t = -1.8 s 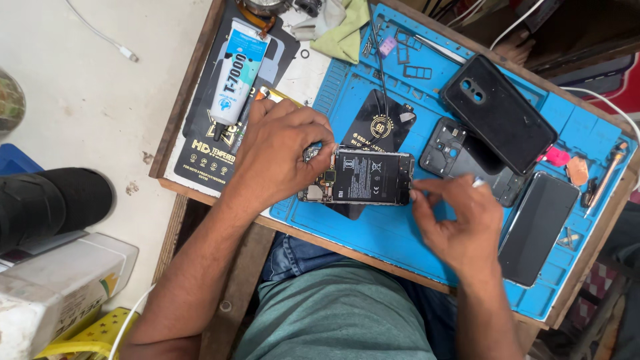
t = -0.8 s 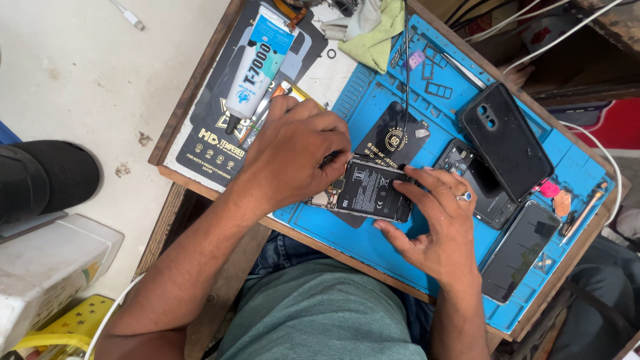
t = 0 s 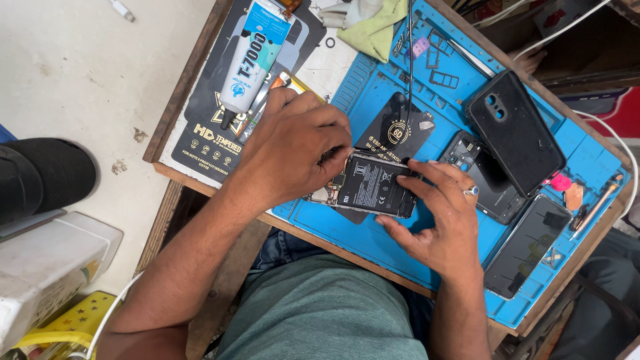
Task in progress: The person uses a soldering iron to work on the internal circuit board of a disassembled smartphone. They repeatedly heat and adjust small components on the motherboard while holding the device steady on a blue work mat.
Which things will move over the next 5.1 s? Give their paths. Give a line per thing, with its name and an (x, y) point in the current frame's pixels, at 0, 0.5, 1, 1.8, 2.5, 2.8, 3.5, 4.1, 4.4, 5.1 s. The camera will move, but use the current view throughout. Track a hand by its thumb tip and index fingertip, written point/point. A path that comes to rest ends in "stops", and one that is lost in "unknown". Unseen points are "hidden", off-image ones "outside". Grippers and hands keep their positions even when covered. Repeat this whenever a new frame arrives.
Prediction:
right hand: (379, 220)/(403, 182) (380, 220)/(405, 190) (403, 220)/(412, 214) (405, 219)/(413, 219) stops

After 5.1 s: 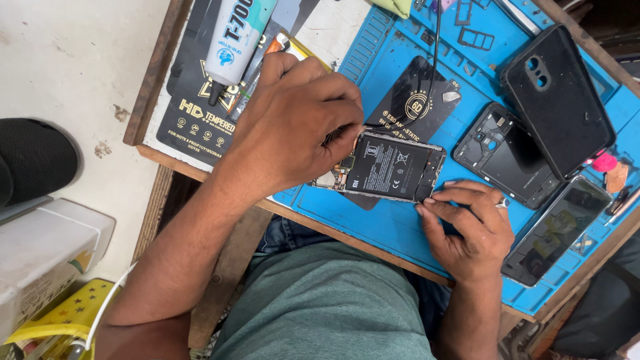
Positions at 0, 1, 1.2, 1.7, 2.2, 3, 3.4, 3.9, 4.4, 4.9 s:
thin black cable with metal tip: (435, 60) (439, 69) (438, 67) (439, 68) (442, 70) (472, 71) (462, 74) (448, 72) (445, 74) (433, 72)
left hand: (362, 137)/(351, 131) (361, 134)/(357, 129) (359, 136)/(355, 131) (352, 136)/(356, 131) (348, 139)/(356, 132) (368, 153)/(379, 128) (384, 143)/(379, 134) (385, 144)/(381, 133) (388, 147)/(383, 131) (383, 143)/(380, 130)
right hand: (418, 203)/(429, 207) (392, 164)/(400, 136) (379, 140)/(385, 127) (380, 137)/(383, 133) (381, 142)/(388, 137) (394, 140)/(412, 135) (387, 142)/(405, 139) (394, 146)/(404, 137) stops

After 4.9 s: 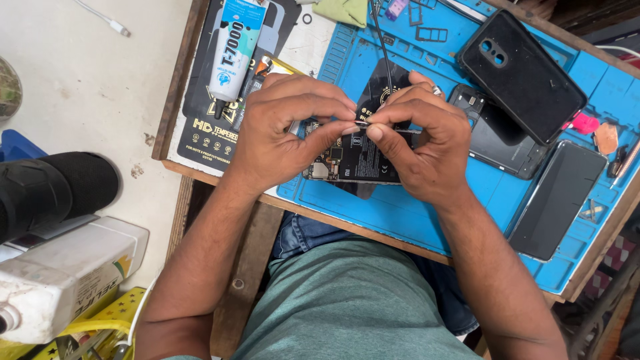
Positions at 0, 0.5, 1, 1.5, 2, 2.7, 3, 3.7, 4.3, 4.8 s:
thin black cable with metal tip: (386, 60) (390, 54) (407, 53) (403, 50) (390, 51) (400, 51) stops
left hand: (352, 128)/(348, 117) (341, 115)/(338, 115) (324, 120)/(334, 93) (352, 138)/(339, 117) (349, 126)/(339, 122) (326, 124)/(338, 99) (331, 125)/(339, 112) (329, 117)/(327, 118) stops
right hand: (366, 129)/(373, 125) (376, 126)/(382, 121) (369, 122)/(376, 119) (363, 121)/(374, 122) (356, 124)/(358, 117) (359, 120)/(366, 115) (352, 123)/(359, 119) (353, 117)/(361, 121) stops

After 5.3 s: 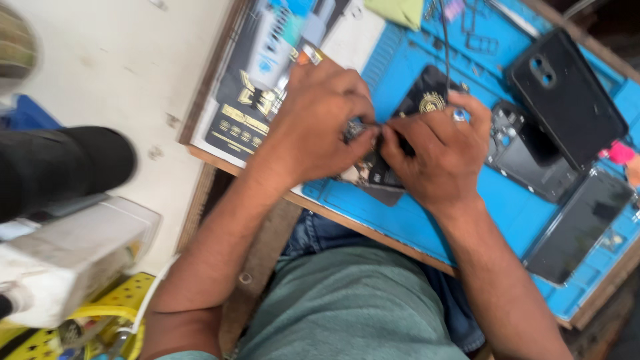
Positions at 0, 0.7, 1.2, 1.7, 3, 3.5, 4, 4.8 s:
thin black cable with metal tip: (447, 55) (442, 27) (444, 36) (444, 39) (442, 35) (440, 13) (441, 12) (440, 18)

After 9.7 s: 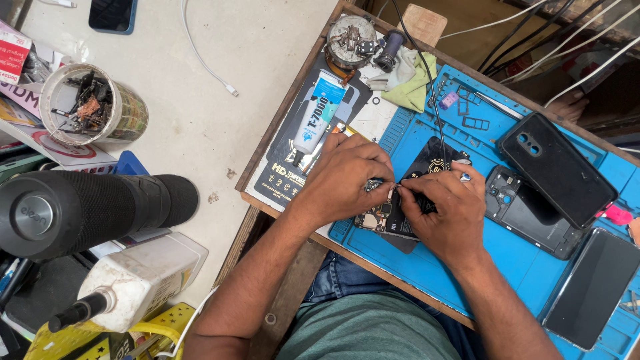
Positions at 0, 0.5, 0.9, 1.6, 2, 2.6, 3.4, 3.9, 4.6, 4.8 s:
thin black cable with metal tip: (435, 104) (435, 108) (434, 108) (438, 113) (439, 113) (439, 114) (437, 114) (436, 115) stops

